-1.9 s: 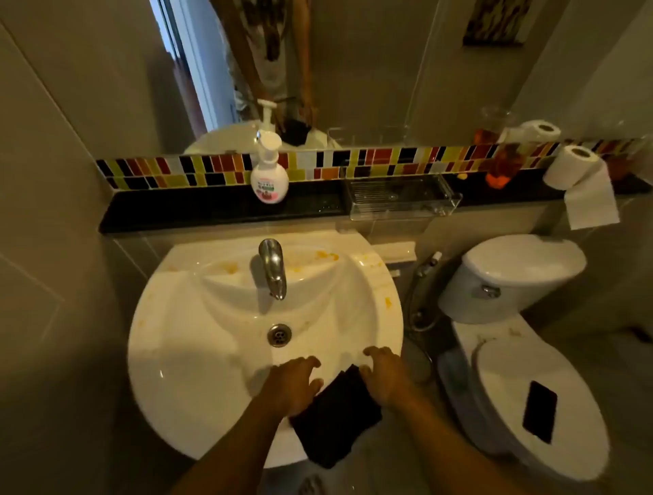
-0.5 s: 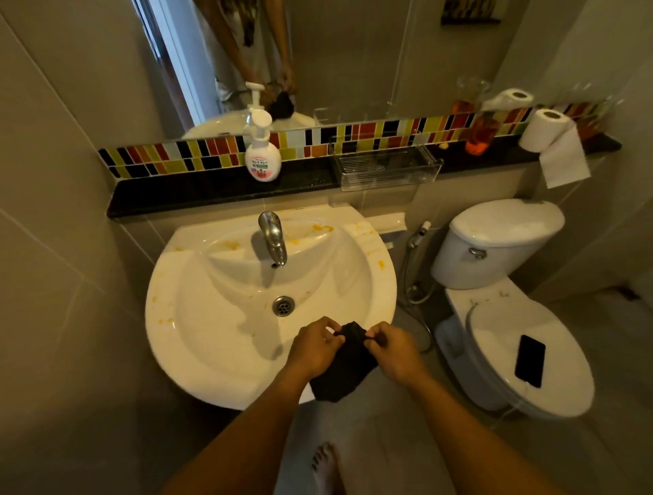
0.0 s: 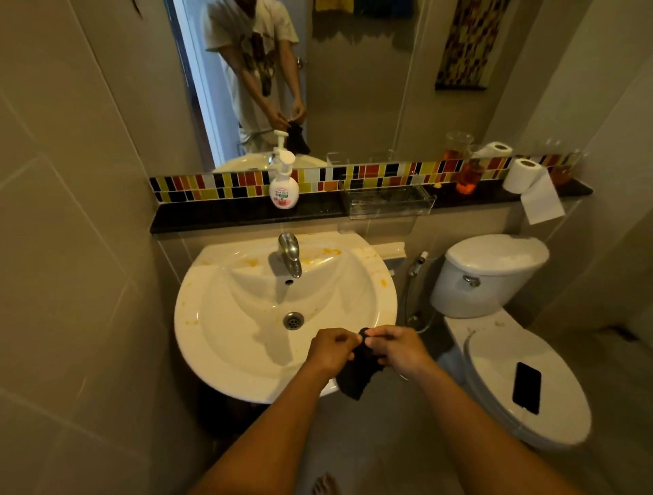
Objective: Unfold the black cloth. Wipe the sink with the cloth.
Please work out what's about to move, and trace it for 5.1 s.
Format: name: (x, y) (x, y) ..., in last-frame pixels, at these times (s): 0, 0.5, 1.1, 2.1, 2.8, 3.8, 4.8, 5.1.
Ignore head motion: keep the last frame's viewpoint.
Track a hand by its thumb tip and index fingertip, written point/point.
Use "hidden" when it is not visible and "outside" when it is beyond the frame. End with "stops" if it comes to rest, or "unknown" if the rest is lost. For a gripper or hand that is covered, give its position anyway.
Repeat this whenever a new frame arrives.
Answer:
black cloth: (359, 367) (392, 365) (381, 355) (381, 335) (362, 341) (365, 298) (366, 316) (368, 295)
left hand: (359, 336)/(363, 343) (345, 306)/(348, 310) (419, 286)/(427, 300) (350, 280)/(353, 283) (347, 296)/(346, 290) (307, 246)/(294, 236) (299, 254)/(293, 246) (297, 250)/(293, 246)
right hand: (367, 342)/(365, 336) (441, 354)/(436, 347) (413, 337)/(408, 324) (426, 314)/(420, 312) (383, 316)/(393, 304) (368, 277)/(380, 262) (373, 308)/(382, 289) (364, 268)/(368, 254)

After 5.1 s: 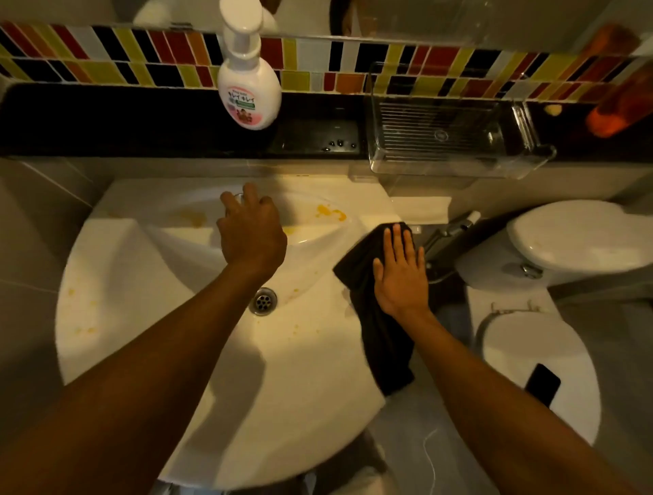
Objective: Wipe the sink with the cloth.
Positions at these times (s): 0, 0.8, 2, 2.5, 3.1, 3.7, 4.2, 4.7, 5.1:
black cloth: (375, 304) (369, 245) (350, 239) (318, 211) (356, 240) (368, 262) (337, 219) (321, 227) (321, 236)
left hand: (263, 227)/(258, 215) (265, 222)/(261, 207) (271, 210)/(256, 197) (273, 210)/(257, 195) (271, 211)/(259, 201) (266, 218)/(257, 207) (270, 211)/(258, 198) (273, 210)/(258, 186) (297, 236)/(284, 192)
right hand: (379, 259)/(393, 232) (322, 233)/(311, 207) (359, 220)/(369, 194) (281, 224)/(261, 194) (365, 238)/(378, 206) (375, 246)/(388, 218) (293, 229)/(282, 204) (288, 234)/(288, 209) (333, 238)/(326, 209)

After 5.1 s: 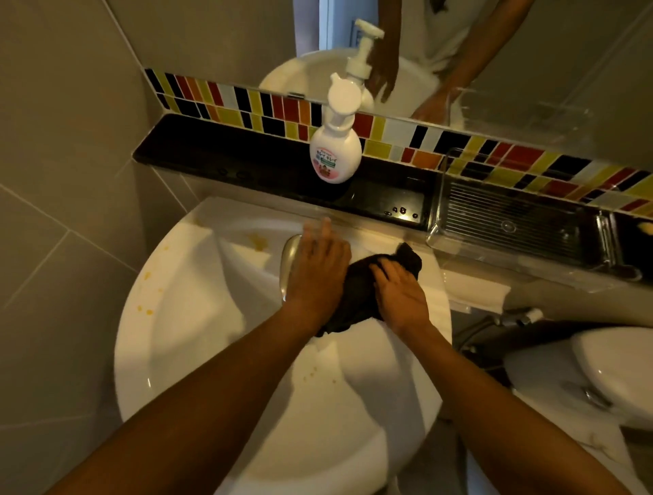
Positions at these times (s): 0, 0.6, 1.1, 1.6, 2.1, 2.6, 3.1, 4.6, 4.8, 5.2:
black cloth: (362, 289) (375, 294) (354, 328) (241, 375) (41, 404) outside (124, 410) (181, 247) (158, 270) (196, 229)
left hand: (339, 284)/(338, 242) (342, 310)/(342, 279) (319, 352)/(320, 341) (170, 350)/(179, 357) outside outside (3, 389)/(16, 389) (121, 324)/(123, 320) (119, 323)/(121, 315) (150, 289)/(127, 279)
right hand: (373, 295)/(374, 265) (398, 276)/(401, 263) (392, 316)/(385, 305) (284, 328)/(290, 333) (112, 348)/(144, 346) (153, 456)/(158, 463) (167, 349)/(174, 343) (147, 260)/(156, 235) (124, 294)/(129, 270) (192, 225)/(203, 203)

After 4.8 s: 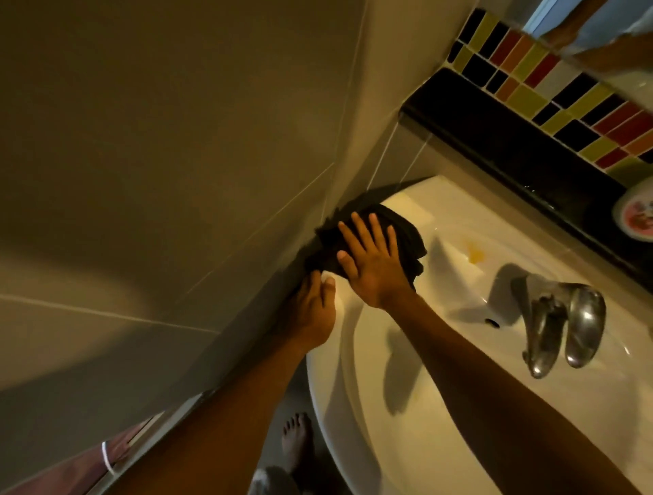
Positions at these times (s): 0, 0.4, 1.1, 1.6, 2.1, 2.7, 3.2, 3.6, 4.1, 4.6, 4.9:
black cloth: (380, 241) (415, 209) (437, 210) (478, 250) (479, 256) (452, 225) (454, 226) (490, 255) (503, 262) (575, 297) (583, 347)
left hand: (328, 279)/(317, 266) (364, 257)/(334, 232) (367, 259)/(336, 244) (366, 258)/(333, 239) (366, 257)/(334, 239) (366, 261)/(337, 244) (367, 259)/(335, 242) (367, 260)/(335, 244) (372, 261)/(337, 245) stops
right hand: (342, 251)/(342, 223) (419, 204)/(433, 183) (439, 228)/(458, 205) (441, 253)/(488, 251) (446, 247)/(495, 250) (412, 188)/(427, 172) (449, 228)/(460, 193) (529, 258)/(499, 223) (548, 278)/(530, 242) (579, 348)/(600, 310) (588, 389)/(609, 350)

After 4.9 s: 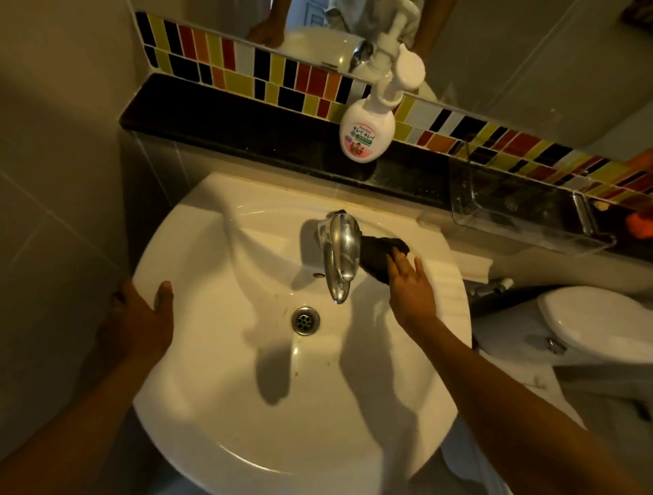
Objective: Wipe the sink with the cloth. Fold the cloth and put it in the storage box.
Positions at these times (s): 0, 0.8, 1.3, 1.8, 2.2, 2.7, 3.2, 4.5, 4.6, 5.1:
black cloth: (381, 256) (381, 253) (373, 255) (400, 276) (420, 297) (493, 353) outside outside outside outside
left hand: (169, 284)/(128, 287) (166, 285)/(124, 288) (166, 287)/(126, 288) (169, 284)/(117, 268) (289, 279)/(286, 254) (452, 279)/(460, 257) unknown
right hand: (397, 284)/(394, 249) (393, 272)/(392, 246) (366, 279)/(368, 255) (422, 261)/(408, 261) (416, 254)/(410, 239) (499, 269)/(467, 264) outside outside outside unknown

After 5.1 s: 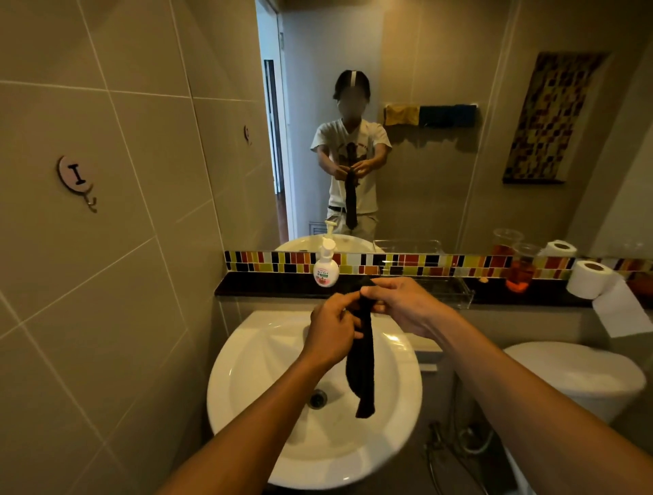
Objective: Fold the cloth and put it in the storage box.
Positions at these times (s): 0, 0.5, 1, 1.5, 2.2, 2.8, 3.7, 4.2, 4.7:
black cloth: (361, 352) (379, 349) (354, 305) (350, 360) (387, 379) (397, 366) (409, 295) (411, 252) (406, 280)
left hand: (349, 309)/(363, 289) (359, 320)/(362, 307) (345, 262)/(348, 257) (325, 287)/(327, 282) (349, 357)/(337, 360) (370, 330)/(372, 327) (389, 272)/(388, 270) (397, 235)/(396, 236) (397, 281)/(390, 288)
right hand: (364, 292)/(356, 293) (383, 268)/(376, 285) (399, 272)/(386, 273) (373, 334)/(366, 333) (386, 338)/(378, 342) (425, 336)/(426, 325) (430, 278)/(430, 276) (433, 238)/(432, 241) (424, 287)/(419, 289)

